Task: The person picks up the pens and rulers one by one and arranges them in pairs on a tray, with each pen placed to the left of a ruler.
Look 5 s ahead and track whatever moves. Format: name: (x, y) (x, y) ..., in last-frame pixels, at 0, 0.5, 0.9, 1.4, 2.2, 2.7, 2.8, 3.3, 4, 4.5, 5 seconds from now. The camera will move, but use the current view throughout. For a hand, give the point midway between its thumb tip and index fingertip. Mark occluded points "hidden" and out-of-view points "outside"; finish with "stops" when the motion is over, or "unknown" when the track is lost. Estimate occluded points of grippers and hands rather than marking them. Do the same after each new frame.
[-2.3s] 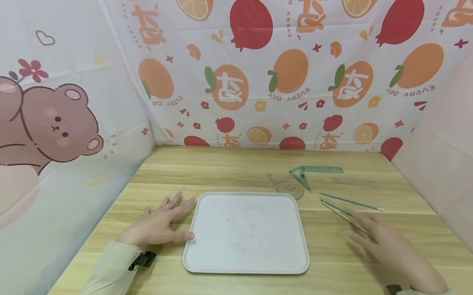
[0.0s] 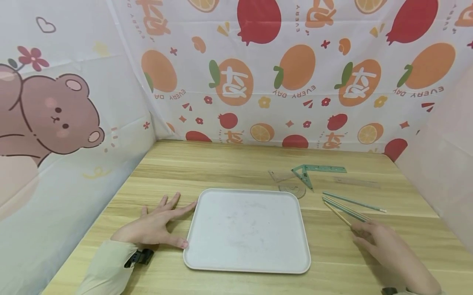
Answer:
yellow pencil: (351, 226) (349, 229) (348, 230) (346, 232) (341, 236) (338, 236) (338, 236) (334, 232) (323, 229) (311, 227) (295, 226)
right hand: (341, 235) (340, 237) (339, 238) (335, 236) (328, 237) (326, 234) (326, 234) (321, 226) (309, 219) (297, 216) (280, 215)

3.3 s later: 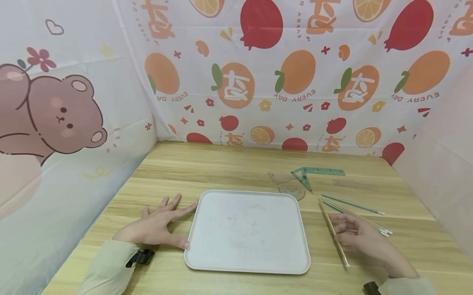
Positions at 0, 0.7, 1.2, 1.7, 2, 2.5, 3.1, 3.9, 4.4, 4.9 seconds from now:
yellow pencil: (333, 233) (322, 230) (311, 228) (295, 226) (287, 225) (278, 225) (267, 228) (254, 227) (247, 226) (240, 225)
right hand: (321, 227) (309, 220) (297, 217) (281, 216) (274, 216) (263, 217) (253, 221) (238, 221) (232, 220) (224, 219)

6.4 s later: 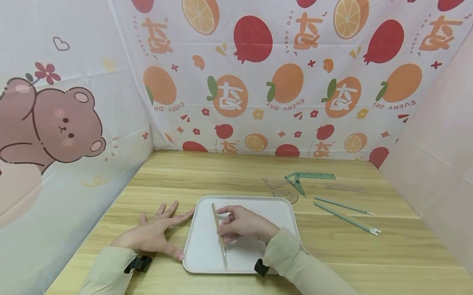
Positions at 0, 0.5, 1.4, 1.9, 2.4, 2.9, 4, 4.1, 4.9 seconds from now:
yellow pencil: (219, 229) (215, 228) (207, 230) (204, 230) (201, 234) stops
right hand: (203, 225) (199, 224) (190, 227) (188, 226) (187, 226) (186, 227) (187, 228) (187, 228) (199, 218)

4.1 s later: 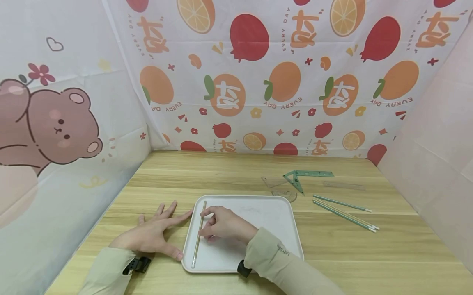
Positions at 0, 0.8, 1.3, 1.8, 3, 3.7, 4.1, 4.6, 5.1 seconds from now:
right hand: (186, 228) (198, 218) (208, 208) (225, 194) (248, 176) (257, 171) (261, 170) (263, 173) (262, 175)

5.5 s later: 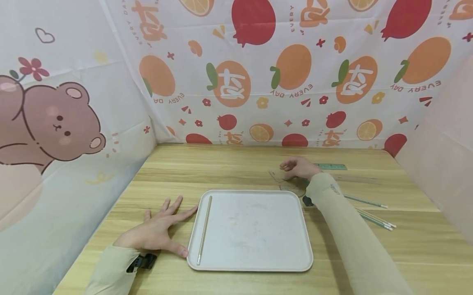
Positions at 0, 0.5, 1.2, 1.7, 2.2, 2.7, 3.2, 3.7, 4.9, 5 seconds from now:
clear triangle ruler: (280, 176) (281, 175) (281, 172) (281, 170) (280, 168) (278, 167) (277, 167) (276, 168) (273, 170) (272, 170)
right hand: (270, 172) (270, 174) (270, 173) (272, 170) (272, 167) (270, 166) (267, 166) (268, 165) (264, 163) (263, 164)

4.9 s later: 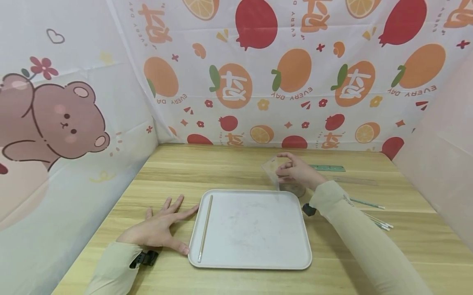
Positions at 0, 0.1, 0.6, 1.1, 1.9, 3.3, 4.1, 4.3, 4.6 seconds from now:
clear triangle ruler: (273, 170) (273, 170) (271, 173) (267, 178) (258, 188) (239, 208) (233, 213) (230, 214) (229, 214)
right hand: (264, 164) (264, 164) (263, 167) (259, 172) (250, 182) (230, 201) (222, 205) (221, 205) (218, 206)

